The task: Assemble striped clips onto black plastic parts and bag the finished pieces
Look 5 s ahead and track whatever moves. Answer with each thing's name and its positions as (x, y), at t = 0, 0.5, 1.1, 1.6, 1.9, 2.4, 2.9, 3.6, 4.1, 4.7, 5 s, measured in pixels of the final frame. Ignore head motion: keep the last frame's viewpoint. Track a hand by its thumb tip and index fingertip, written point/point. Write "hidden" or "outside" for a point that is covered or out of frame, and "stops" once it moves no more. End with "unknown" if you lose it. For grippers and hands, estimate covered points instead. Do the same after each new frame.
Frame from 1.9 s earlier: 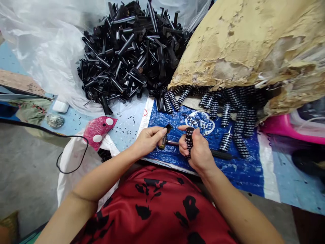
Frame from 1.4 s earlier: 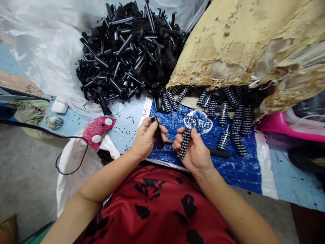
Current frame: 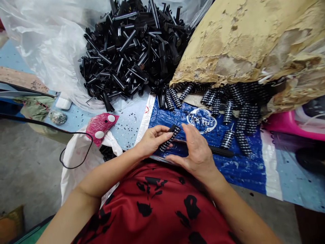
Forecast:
small hammer with yellow-tipped head and black grip: (183, 142) (180, 135) (172, 150) (181, 146) (181, 146) (181, 146) (181, 146) (181, 146) (181, 146) (182, 146) (185, 136)
black plastic part: (171, 129) (155, 130) (152, 128) hidden hidden hidden hidden hidden hidden hidden hidden
black-and-white striped clip: (169, 140) (155, 132) (152, 130) hidden hidden hidden hidden hidden hidden hidden hidden
black plastic part: (108, 103) (108, 103) (108, 103) (108, 106) (108, 104) (139, 118) (145, 124) (166, 130) (172, 127) (151, 125) (152, 128)
black-and-white striped clip: (176, 98) (176, 98) (176, 98) (176, 98) (174, 99) (191, 125) (177, 139) (177, 128) (171, 139) (153, 127) (153, 131)
left hand: (173, 133)/(172, 132) (159, 136)/(153, 133) (150, 137)/(145, 133) (109, 105)/(105, 108) (107, 102)/(107, 106) (136, 122)/(140, 118) (148, 119)/(146, 119) (182, 136)/(177, 134) (173, 127)/(175, 133) (159, 129)/(157, 126) (156, 135)/(151, 131)
right hand: (170, 153)/(185, 129) (184, 141)/(181, 136) (176, 153)/(171, 147) (181, 128)/(181, 124) (177, 105)/(181, 99) (210, 106)/(193, 116) (178, 114)/(171, 126) (178, 135)/(181, 114) (165, 153)/(181, 128) (178, 148)/(180, 138) (183, 140)/(179, 135)

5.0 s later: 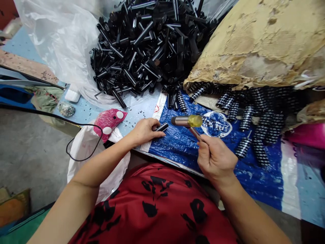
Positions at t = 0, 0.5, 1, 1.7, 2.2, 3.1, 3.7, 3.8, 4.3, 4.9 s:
small hammer with yellow-tipped head and black grip: (200, 140) (171, 150) (194, 146) (204, 148) (204, 148) (204, 148) (204, 148) (205, 149) (190, 142) (196, 156)
black plastic part: (170, 100) (170, 100) (170, 100) (172, 100) (168, 109) (184, 128) (185, 130) (169, 127) (162, 129) (140, 139)
black-and-white striped clip: (181, 102) (181, 102) (181, 102) (208, 120) (205, 137) (191, 144) (181, 140) (171, 130) (163, 132) (140, 141)
left hand: (165, 135)/(160, 130) (165, 134)/(159, 128) (144, 123)/(141, 124) (168, 101)/(163, 102) (166, 115)/(167, 108) (184, 127)/(187, 136) (185, 135)/(181, 133) (177, 134)/(173, 129) (168, 138)/(161, 134) (140, 141)/(137, 140)
right hand: (197, 143)/(192, 138) (173, 153)/(170, 147) (195, 141)/(197, 135) (207, 119)/(204, 110) (218, 118)/(197, 122) (179, 157)/(209, 132) (182, 159)/(204, 132) (192, 153)/(201, 137) (192, 146)/(188, 140) (195, 159)/(193, 152)

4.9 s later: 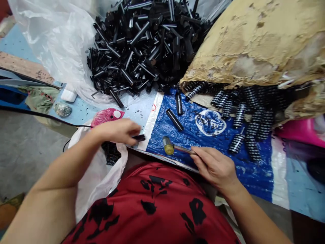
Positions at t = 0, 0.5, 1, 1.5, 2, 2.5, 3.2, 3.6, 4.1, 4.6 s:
small hammer with yellow-tipped head and black grip: (193, 152) (204, 149) (204, 149) (204, 149) (204, 149) (204, 149) (204, 149) (206, 139) (174, 149) (200, 146)
black plastic part: (175, 120) (178, 123) (166, 111) (170, 127) (192, 132) (182, 123) (175, 124) (164, 128) (164, 126) hidden
black-and-white striped clip: (227, 110) (241, 116) (233, 126) (205, 135) (205, 130) (190, 141) (179, 126) (164, 130) (164, 129) hidden
left hand: (139, 139)/(135, 138) (174, 121)/(174, 121) (169, 113)/(163, 111) (179, 125)/(177, 128) (205, 142)/(200, 134) (184, 121)/(185, 132) (178, 129)/(175, 127) (166, 135)/(162, 131) (166, 133)/(161, 128) (128, 156)/(130, 147)
right hand: (193, 156)/(190, 149) (227, 112)/(230, 110) (237, 124)/(231, 117) (215, 117)/(196, 122) (220, 124)/(201, 118) (178, 153)/(206, 129) (182, 153)/(196, 133) (202, 144)/(197, 139) (176, 152)/(174, 147) (199, 143)/(203, 139)

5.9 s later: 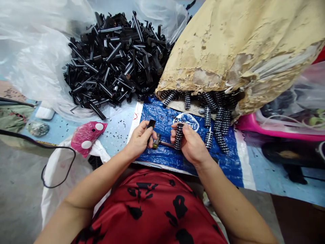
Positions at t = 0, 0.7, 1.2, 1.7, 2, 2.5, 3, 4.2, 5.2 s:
small hammer with yellow-tipped head and black grip: (172, 146) (172, 146) (172, 146) (172, 146) (181, 144) (163, 155) (178, 152) (167, 150) (167, 150)
black plastic part: (150, 129) (162, 135) (166, 133) (155, 132) (147, 136) (148, 135) hidden hidden hidden
black-and-white striped clip: (179, 136) (171, 130) (166, 142) (157, 135) (148, 138) (148, 137) hidden hidden hidden
black plastic part: (97, 111) (97, 111) (97, 111) (97, 111) (97, 111) (97, 111) (97, 111) (130, 125) (156, 125)
black-and-white striped clip: (169, 98) (169, 98) (169, 98) (169, 98) (169, 98) (169, 98) (169, 98) (169, 99) (164, 122)
left hand: (157, 126)/(154, 128) (177, 140)/(171, 140) (168, 132)/(168, 137) (158, 137)/(156, 133) (149, 143)/(146, 138) (151, 143)/(144, 138) (98, 174)/(100, 166) (134, 122)/(134, 123) (166, 129)/(163, 127)
right hand: (183, 122)/(172, 127) (170, 149)/(181, 117) (159, 155)/(175, 135) (164, 156)/(174, 134) (181, 149)/(178, 144) (163, 158)/(158, 151) (176, 154)/(176, 149) (164, 96)/(175, 92) (169, 115)/(159, 113)

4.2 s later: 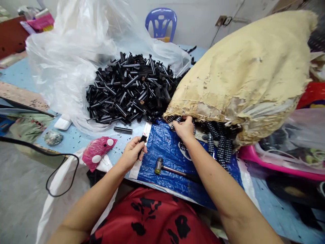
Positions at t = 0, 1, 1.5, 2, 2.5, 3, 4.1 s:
small hammer with yellow-tipped head and black grip: (183, 174) (183, 174) (183, 174) (183, 174) (183, 169) (176, 175) (181, 172)
black plastic part: (142, 144) (165, 148) (154, 148) (156, 157) (154, 153) (152, 156) hidden
black-and-white striped clip: (176, 122) (173, 145) (157, 165) (153, 170) (154, 155) (152, 160) hidden
black plastic part: (123, 130) (123, 130) (123, 130) (123, 130) (123, 130) (123, 130) (131, 124)
left hand: (146, 142)/(145, 142) (176, 152)/(172, 150) (152, 146)/(156, 157) (153, 159)/(156, 160) (156, 159)/(153, 156) (156, 161)/(151, 155) (130, 127)/(132, 127)
right hand: (172, 119)/(181, 117) (179, 140)/(169, 136) (159, 176)/(162, 156) (152, 175)/(152, 158) (187, 176)/(184, 169) (175, 178)/(169, 169) (191, 129)/(198, 126)

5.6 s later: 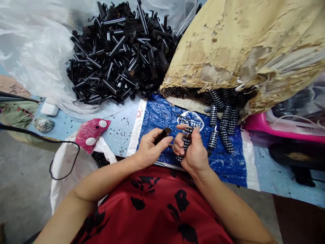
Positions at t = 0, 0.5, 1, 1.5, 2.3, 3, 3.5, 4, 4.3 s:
small hammer with yellow-tipped head and black grip: (178, 147) (178, 147) (178, 147) (178, 147) (177, 148) (169, 151) (175, 149) (168, 144) (171, 143)
black plastic part: (162, 136) (164, 136) (168, 134) (164, 134) (149, 129) (144, 134) hidden hidden hidden
black-and-white striped clip: (184, 144) (171, 136) (168, 144) (166, 145) (151, 130) (142, 137) hidden hidden hidden
handful of black plastic parts: hidden hidden hidden hidden hidden hidden hidden (102, 83) (111, 85)
left hand: (172, 138)/(167, 141) (175, 141)/(172, 139) (169, 132)/(168, 143) (164, 128)/(168, 140) (157, 134)/(154, 130) (150, 139)/(142, 134) (111, 167)/(112, 158) (111, 74)/(103, 73) (116, 82)/(114, 81)
right hand: (196, 125)/(178, 128) (162, 156)/(179, 128) (160, 158)/(177, 135) (159, 158)/(176, 136) (174, 150)/(176, 140) (168, 152)/(162, 145) (173, 151)/(174, 147) (165, 145)/(167, 142) (176, 136)/(178, 129)

